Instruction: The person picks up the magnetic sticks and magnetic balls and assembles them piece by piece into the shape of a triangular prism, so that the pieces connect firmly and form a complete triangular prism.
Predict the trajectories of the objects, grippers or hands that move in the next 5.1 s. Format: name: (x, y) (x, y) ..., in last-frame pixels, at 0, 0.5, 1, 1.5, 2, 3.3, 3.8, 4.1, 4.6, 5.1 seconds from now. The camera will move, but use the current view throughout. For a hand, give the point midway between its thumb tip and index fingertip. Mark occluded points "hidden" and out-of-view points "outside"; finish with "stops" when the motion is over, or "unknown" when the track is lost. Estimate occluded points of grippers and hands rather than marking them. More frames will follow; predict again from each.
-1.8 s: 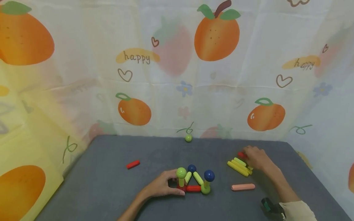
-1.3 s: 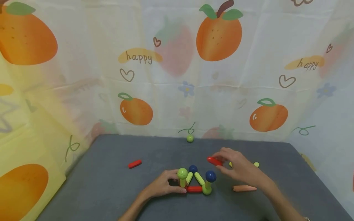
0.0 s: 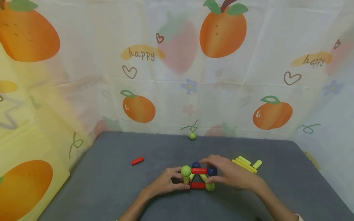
magnetic stick and ball structure: (198, 178) (198, 178) (198, 178) (198, 176) (198, 176) (199, 176) (197, 174) (199, 171) (197, 163) (196, 165)
short red stick: (200, 171) (199, 171) (199, 171) (199, 171) (199, 171) (200, 172) (198, 167) (197, 162) (196, 148) (197, 151)
long pink stick: hidden (242, 188) (238, 196) (197, 183) (197, 180) (200, 180) (196, 174) (196, 167) (195, 155) (196, 157)
left hand: (186, 186) (185, 185) (185, 185) (186, 185) (186, 185) (185, 183) (183, 175) (190, 178) (186, 159) (186, 162)
right hand: (200, 172) (239, 191) (236, 199) (195, 189) (199, 186) (200, 182) (199, 189) (194, 193) (199, 160) (200, 161)

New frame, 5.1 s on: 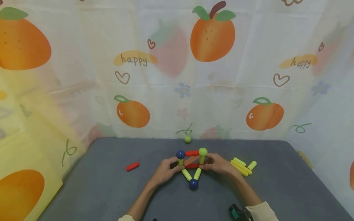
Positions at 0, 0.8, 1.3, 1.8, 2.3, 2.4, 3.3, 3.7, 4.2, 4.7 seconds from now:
short light green stick: (252, 166) (255, 169) (257, 170) (240, 166) (221, 161) (213, 164) (195, 179) (194, 182) stops
green ball: (188, 139) (188, 139) (188, 139) (188, 139) (188, 139) (188, 139) (188, 139) (188, 139) (191, 143) (212, 146)
right hand: (196, 164) (218, 156) (249, 163) unknown

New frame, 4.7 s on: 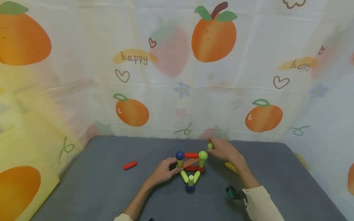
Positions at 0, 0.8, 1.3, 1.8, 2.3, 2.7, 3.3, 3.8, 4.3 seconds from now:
green ball: (211, 147) (194, 170) (193, 175) stops
short light green stick: (238, 163) (238, 163) (238, 163) (238, 163) (240, 161) (224, 151) (199, 164) stops
right hand: (204, 147) (186, 173) (189, 174) (225, 154) (237, 159) (221, 153) (197, 163) stops

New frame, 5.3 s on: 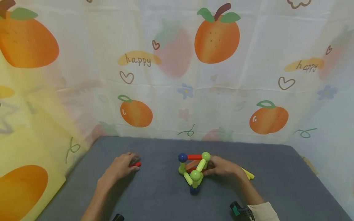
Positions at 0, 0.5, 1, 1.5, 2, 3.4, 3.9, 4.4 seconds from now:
magnetic stick and ball structure: (194, 171) (194, 171) (196, 172) (197, 171) (195, 172) (193, 167) (200, 161) (196, 162)
short red stick: (194, 157) (194, 157) (194, 157) (194, 157) (195, 158) (187, 157) (203, 151) (201, 152)
short light green stick: (195, 184) (195, 184) (195, 184) (195, 184) (202, 185) (204, 174) (189, 170) (186, 169)
green ball: (195, 176) (195, 176) (195, 176) (195, 176) (204, 177) (206, 166) (189, 163) (185, 161)
short light green stick: (201, 165) (201, 165) (201, 165) (201, 165) (204, 165) (198, 157) (201, 160) (197, 161)
short red stick: (137, 165) (168, 166) (189, 166) (192, 168) (193, 169) (193, 166) (192, 153) (191, 153)
long yellow stick: hidden hidden hidden hidden (237, 170) (193, 174) (195, 163) (196, 155)
long yellow stick: (248, 174) (248, 174) (248, 174) (248, 174) (248, 174) (248, 174) (248, 174) (231, 179)
left hand: (139, 162) (166, 166) (187, 170) (190, 165) (184, 175) (181, 179) (187, 175) (184, 173)
right hand: (197, 169) (196, 168) (197, 168) (200, 167) (234, 175) (198, 180) (198, 184) (229, 181)

